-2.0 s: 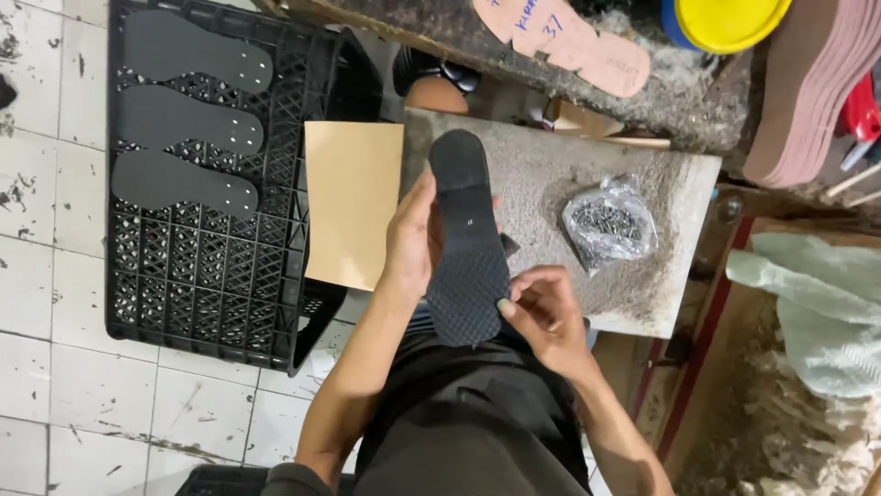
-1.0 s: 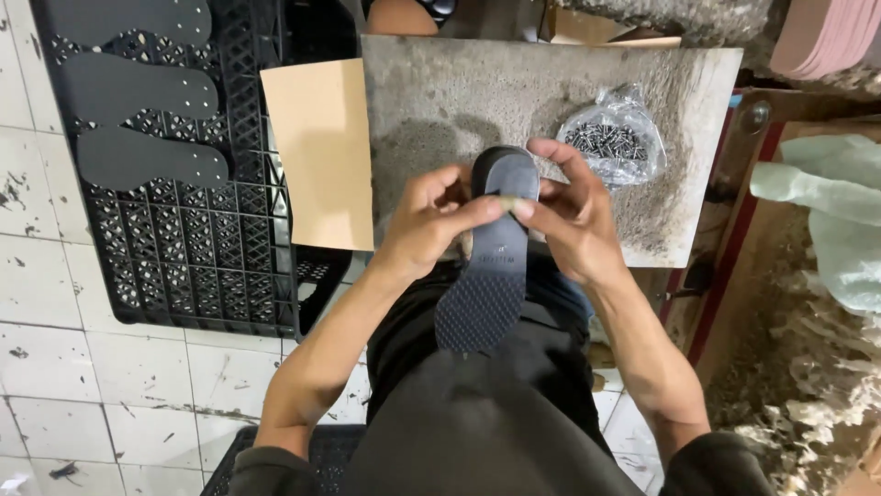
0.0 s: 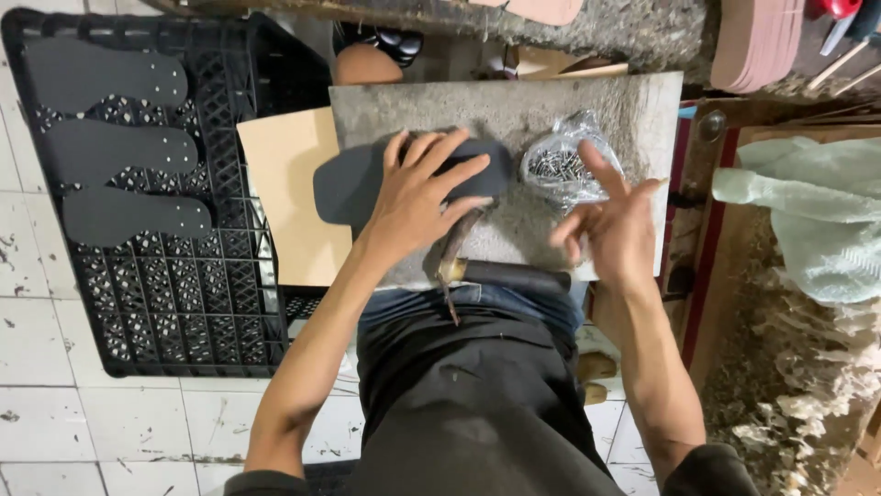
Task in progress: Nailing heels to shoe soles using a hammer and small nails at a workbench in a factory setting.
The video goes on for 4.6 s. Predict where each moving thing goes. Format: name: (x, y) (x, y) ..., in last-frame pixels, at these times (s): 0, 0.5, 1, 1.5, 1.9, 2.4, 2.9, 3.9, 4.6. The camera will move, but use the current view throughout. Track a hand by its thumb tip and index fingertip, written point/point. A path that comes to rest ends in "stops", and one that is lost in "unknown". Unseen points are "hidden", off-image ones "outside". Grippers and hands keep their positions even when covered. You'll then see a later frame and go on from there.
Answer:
hammer with dark handle: (475, 270) (475, 270) (475, 270) (475, 270) (475, 270) (475, 270) (476, 264) (580, 200) (588, 209)
small nail: hidden hidden hidden hidden hidden (524, 208) (499, 168) (505, 150) (495, 152)
left hand: (482, 195)/(486, 162) (531, 224)/(525, 240) (515, 226)/(519, 232) (472, 242)/(463, 259) (432, 212)/(432, 197) (517, 225)/(520, 209) (492, 172)/(503, 164) (511, 154)/(500, 157) (497, 159)/(492, 163)
right hand: (671, 184)/(592, 144) (615, 222)/(519, 176) (590, 259)/(510, 183) (598, 216)/(557, 180) (555, 165)/(558, 158) (524, 215)/(521, 210) (482, 282)/(483, 255) (558, 228)/(544, 263) (556, 247)/(547, 249)

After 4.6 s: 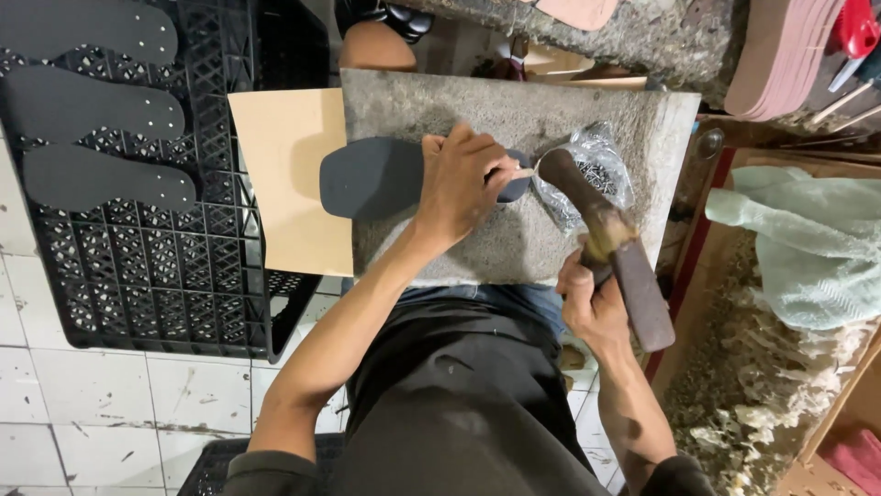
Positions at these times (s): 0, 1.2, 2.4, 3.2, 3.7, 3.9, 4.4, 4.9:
black heeled shoe sole: (413, 175) (398, 186) (422, 170) (432, 166) (432, 166) (432, 166) (422, 167) (416, 166)
hammer with dark handle: (606, 237) (552, 217) (494, 278) (494, 278) (494, 278) (494, 278) (514, 286) (579, 237)
small nail: hidden hidden hidden (542, 231) (524, 262) (515, 217) (521, 181) (515, 181)
left hand: (515, 173)/(509, 176) (482, 209)/(491, 154) (469, 185)/(515, 163) (538, 232)/(553, 226) (528, 276)/(527, 258) (511, 230)/(517, 209) (520, 182)/(517, 182) (519, 186)/(512, 184)
right hand: (566, 268)/(553, 266) (540, 251)/(540, 232) (576, 207)/(579, 204) (545, 242)/(541, 257) (531, 247)/(537, 280) (523, 257)/(526, 268) (521, 308)/(527, 283) (560, 272)/(573, 244)

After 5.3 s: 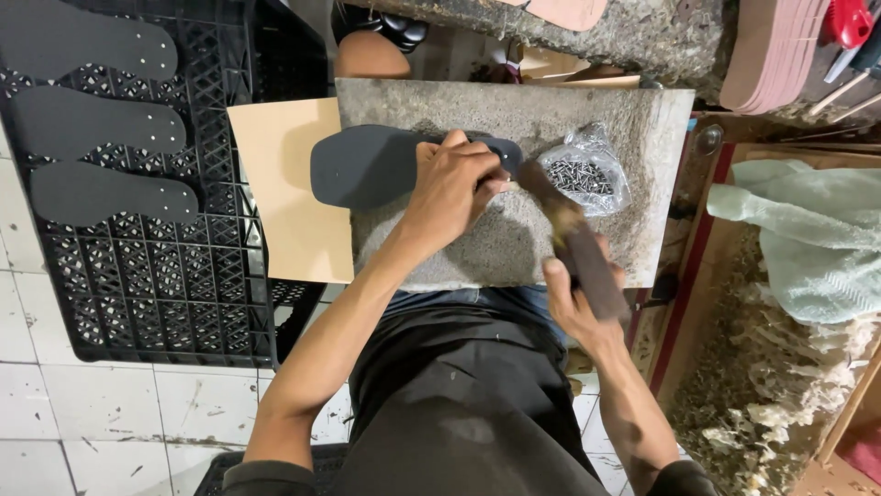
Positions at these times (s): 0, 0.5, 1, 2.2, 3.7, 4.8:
hammer with dark handle: (569, 231) (583, 225) (584, 238) (536, 213) (494, 271) (486, 272)
left hand: (504, 183)/(496, 191) (496, 197)/(495, 161) (482, 188)/(480, 133) (476, 189)/(482, 135) (476, 195)/(489, 161) (496, 154)/(489, 162)
right hand: (546, 269)/(546, 268) (564, 261)/(554, 285) (556, 259)/(560, 247) (518, 246)/(527, 227) (591, 192)/(598, 175) (497, 290)/(505, 264)

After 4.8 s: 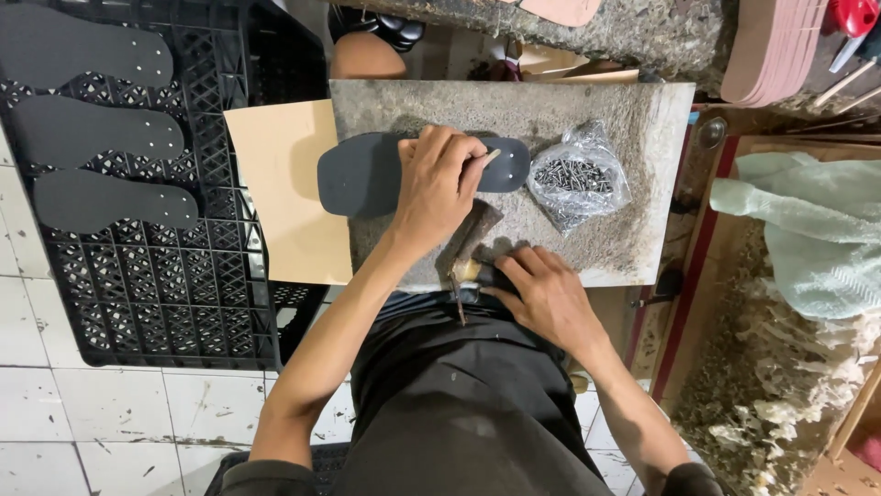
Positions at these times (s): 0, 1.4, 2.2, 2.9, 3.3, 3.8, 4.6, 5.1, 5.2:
black heeled shoe sole: (406, 168) (388, 170) (399, 174) (403, 173) (420, 167) stops
hammer with dark handle: (482, 273) (563, 211) (528, 196) (505, 198) (470, 275) (483, 274) stops
left hand: (486, 154)/(479, 162) (479, 155)/(477, 162) (451, 199)/(452, 149) (447, 196)/(452, 145) (454, 175)/(456, 174) (483, 191)/(478, 210) (513, 213)/(517, 225) (508, 247)/(507, 226) (506, 244)/(503, 230)
right hand: (493, 290)/(501, 264) (542, 250)/(554, 222) (525, 241)/(529, 209) (517, 243)/(524, 211) (497, 282)/(512, 263) (579, 181)/(581, 179) (521, 232)/(533, 220) (510, 229)/(511, 243) (509, 226)/(508, 243)

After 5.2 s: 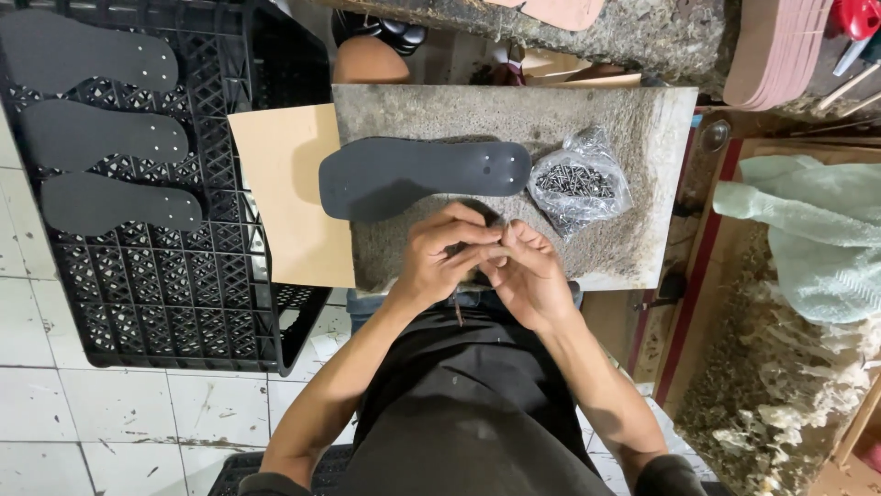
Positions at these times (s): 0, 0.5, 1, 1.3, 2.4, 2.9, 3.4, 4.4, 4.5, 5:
black heeled shoe sole: (421, 171) (412, 171) (410, 172) (408, 175) (406, 177) (405, 180) (407, 180) (406, 175) (406, 175) (291, 220)
hammer with dark handle: (475, 278) (481, 276) (547, 263) (549, 233) (659, 310) (588, 291) (540, 231) (470, 274) (449, 281) (449, 281)
left hand: (505, 247)/(502, 234) (497, 178)/(491, 183) (495, 183)/(488, 183) (490, 189)/(483, 191) (452, 207)/(458, 144) (453, 201)/(460, 146) (450, 204)/(457, 149) (450, 213)/(451, 178) (447, 229)/(443, 211) (361, 238)/(360, 226)
right hand: (509, 229)/(508, 247) (485, 292)/(497, 267) (531, 287)/(545, 267) (544, 271)/(547, 247) (584, 296)/(575, 262) (523, 258)/(531, 227) (513, 263)/(516, 234) (481, 286)/(496, 261) (472, 257)/(482, 225) (344, 280)/(337, 224)

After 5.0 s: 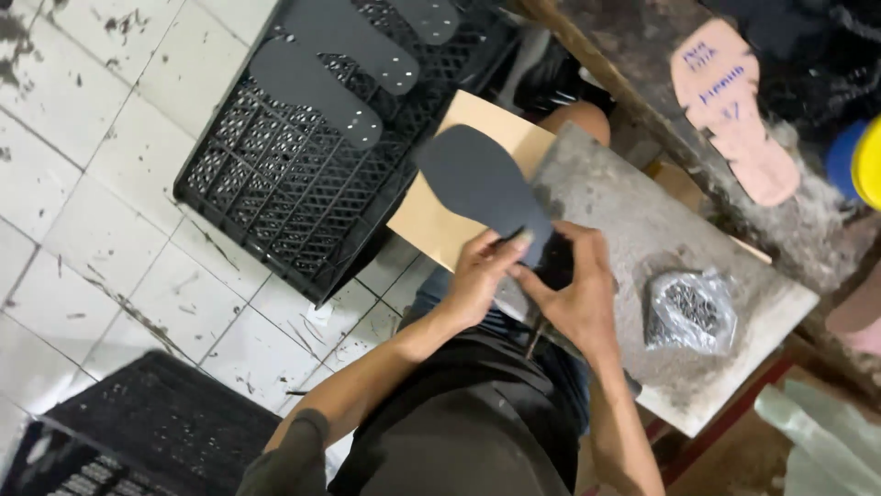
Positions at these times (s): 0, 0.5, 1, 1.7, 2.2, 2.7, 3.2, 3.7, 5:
black heeled shoe sole: (493, 197) (309, 176) (278, 142) (285, 145) stops
black heeled shoe sole: hidden hidden hidden hidden hidden outside (614, 216) (612, 333) (597, 227)
left hand: (522, 245)/(520, 235) (332, 183)/(323, 187) (300, 165)/(283, 162) (305, 174)/(280, 171) (572, 214)/(563, 219) (590, 203)/(568, 225) (571, 155)/(590, 152) (652, 305)/(638, 285) (646, 283)/(664, 262)
right hand: (519, 267)/(554, 224) (363, 207)/(354, 188) (331, 182)/(337, 157) (346, 178)/(349, 169) outside outside (629, 263)/(644, 257) (660, 310)/(681, 278) (701, 316)/(713, 310)

